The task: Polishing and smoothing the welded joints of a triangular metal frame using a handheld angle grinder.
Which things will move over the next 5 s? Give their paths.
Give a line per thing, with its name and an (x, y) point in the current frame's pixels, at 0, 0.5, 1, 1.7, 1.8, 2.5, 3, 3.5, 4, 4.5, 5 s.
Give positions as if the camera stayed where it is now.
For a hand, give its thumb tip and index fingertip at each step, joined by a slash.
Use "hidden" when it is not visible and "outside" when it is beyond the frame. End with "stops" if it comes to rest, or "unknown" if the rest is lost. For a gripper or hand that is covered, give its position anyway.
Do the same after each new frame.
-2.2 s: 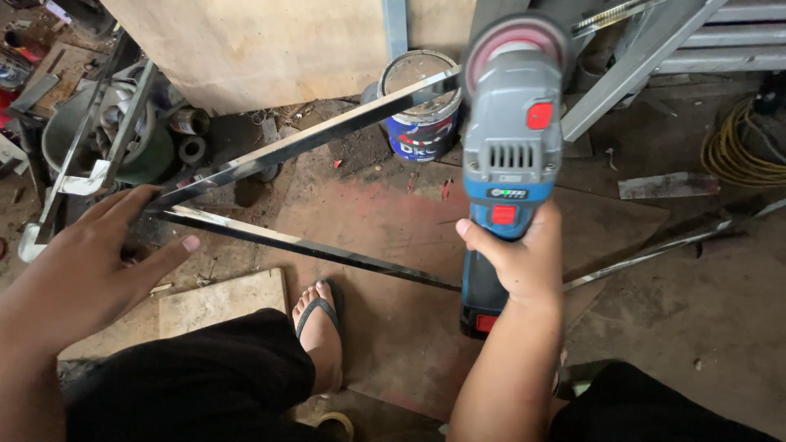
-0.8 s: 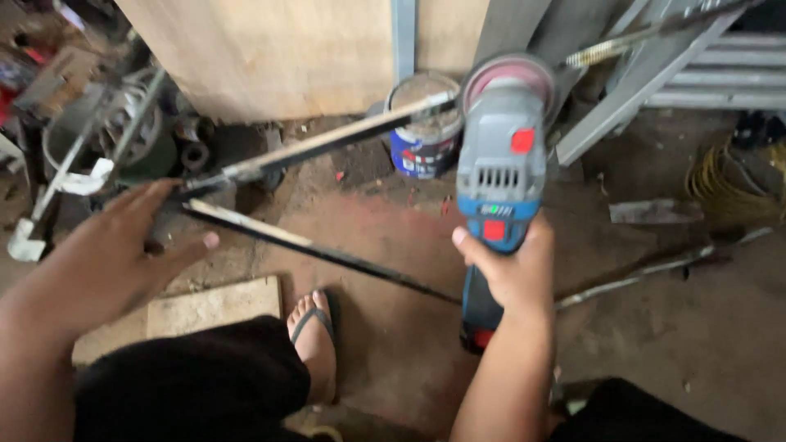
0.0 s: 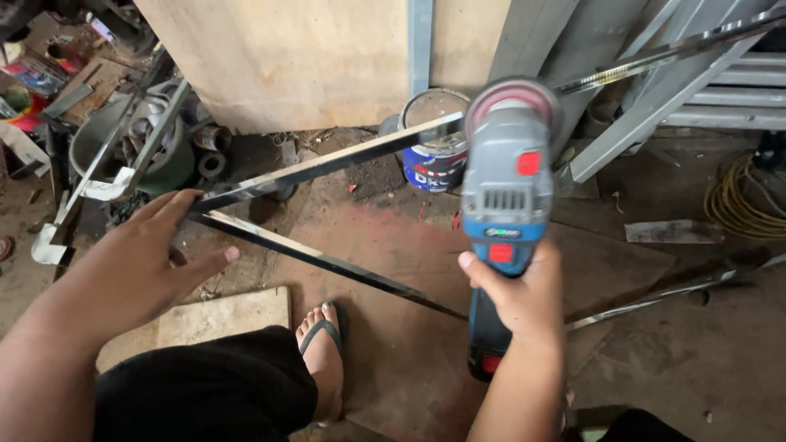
blue and gray cordless angle grinder: (505, 217) (493, 213) (455, 227) (449, 225) (459, 218) (495, 210) (491, 215) (508, 211) (551, 197) (526, 203) (500, 217)
left hand: (237, 256)/(188, 187) (237, 256)/(188, 185) (235, 256)/(189, 189) (238, 253)/(185, 185) (238, 252)/(184, 184) (242, 235)/(182, 185) (236, 237)/(196, 233) (227, 239)/(187, 245) (230, 240)/(190, 232) (226, 239)/(187, 231) (227, 242)/(180, 206)
right hand: (464, 253)/(482, 264) (455, 249)/(471, 267) (434, 265)/(464, 233) (430, 261)/(449, 231) (435, 256)/(458, 246) (459, 249)/(479, 252) (459, 253)/(475, 248) (475, 247)/(490, 245) (502, 235)/(526, 237) (484, 237)/(496, 224) (468, 252)/(489, 256)

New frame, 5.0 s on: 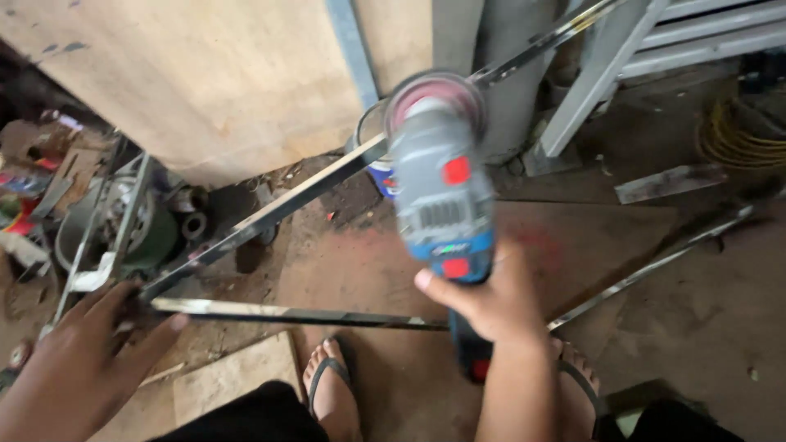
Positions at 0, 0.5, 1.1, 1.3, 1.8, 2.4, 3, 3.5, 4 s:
blue and gray cordless angle grinder: (447, 230) (542, 168) (551, 171) (601, 160) (605, 132) (517, 177) (458, 224) (438, 237) (427, 239)
left hand: (184, 318)/(136, 292) (187, 324)/(138, 322) (188, 321)/(125, 278) (194, 324)/(129, 279) (196, 323)/(127, 276) (172, 313)/(150, 277) (173, 324)/(143, 265) (172, 326)/(141, 267) (177, 339)/(137, 265)
right hand: (421, 275)/(445, 273) (486, 212)/(508, 219) (501, 218)/(522, 224) (533, 200)/(562, 206) (539, 178)/(562, 180) (476, 227)/(491, 239) (421, 270)/(443, 251) (398, 267)/(419, 262) (392, 268)/(417, 260)

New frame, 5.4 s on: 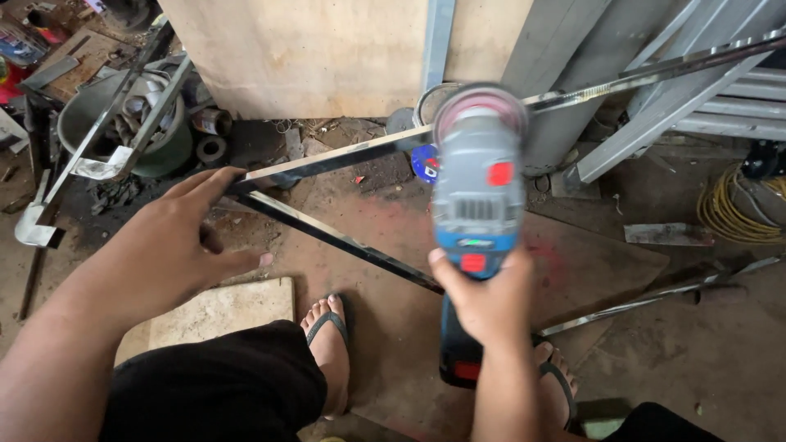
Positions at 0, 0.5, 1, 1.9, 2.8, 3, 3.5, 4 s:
blue and gray cordless angle grinder: (475, 227) (432, 236) (498, 224) (476, 234) (463, 230) (452, 239) (478, 237) (543, 217)
right hand: (437, 251)/(455, 245) (403, 264)/(424, 247) (457, 248)/(473, 252) (443, 259)/(470, 247) (437, 261)/(463, 250) (433, 267)/(460, 255) (453, 261)/(483, 233) (498, 231)/(516, 237)

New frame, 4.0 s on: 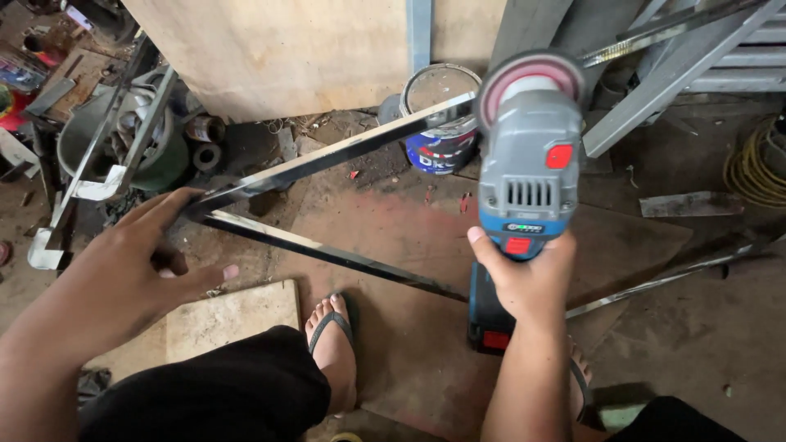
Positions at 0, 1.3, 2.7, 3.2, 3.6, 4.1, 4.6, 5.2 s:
blue and gray cordless angle grinder: (526, 209) (435, 243) (516, 215) (502, 217) (458, 232) (430, 237) (478, 224) (477, 228)
right hand: (477, 227)/(497, 231) (427, 261)/(454, 229) (471, 235)/(495, 228) (462, 244)/(494, 226) (430, 265)/(459, 236) (414, 270)/(447, 247) (438, 247)/(461, 234) (437, 252)/(467, 232)

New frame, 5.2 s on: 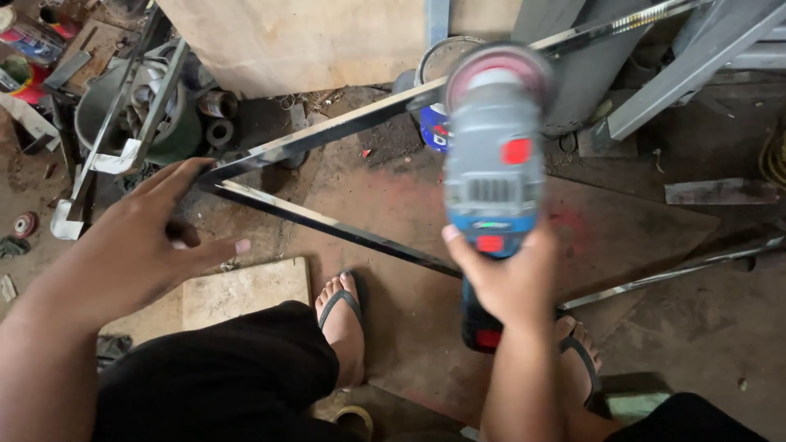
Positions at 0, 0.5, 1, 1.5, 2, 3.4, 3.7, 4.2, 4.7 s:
blue and gray cordless angle grinder: (493, 205) (444, 214) (497, 203) (531, 191) (472, 205) (463, 197) (463, 203) (430, 212) (537, 170)
right hand: (450, 229)/(482, 209) (420, 241)/(453, 208) (452, 229)/(482, 220) (482, 215)/(518, 193) (440, 234)/(479, 214) (429, 231)/(463, 211) (427, 234)/(457, 218) (405, 243)/(445, 212) (484, 195)/(515, 181)

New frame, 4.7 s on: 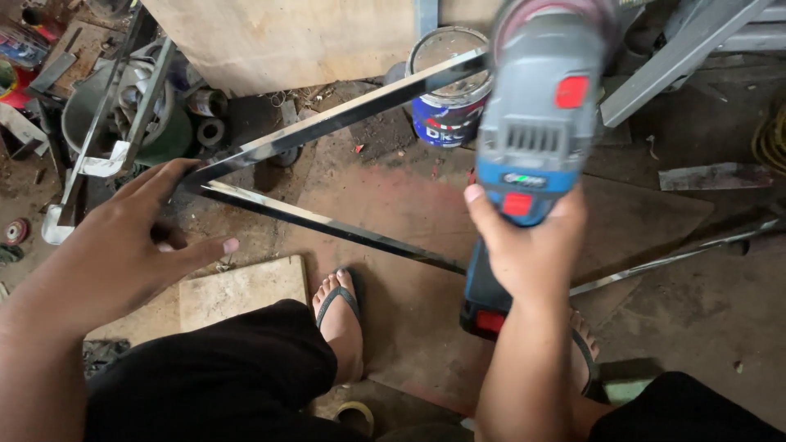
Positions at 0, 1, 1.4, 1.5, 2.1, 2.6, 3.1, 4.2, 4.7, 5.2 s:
blue and gray cordless angle grinder: (528, 160) (462, 176) (587, 137) (624, 122) (639, 129) (545, 160) (535, 172) (518, 178) (473, 193) (431, 212)
right hand: (475, 186)/(506, 171) (444, 216)/(482, 193) (529, 167)/(575, 146) (559, 150)/(608, 137) (575, 156)/(620, 154) (503, 192)/(541, 154) (492, 202)/(530, 173) (474, 208)/(509, 192) (441, 227)/(468, 204) (419, 245)/(443, 199)

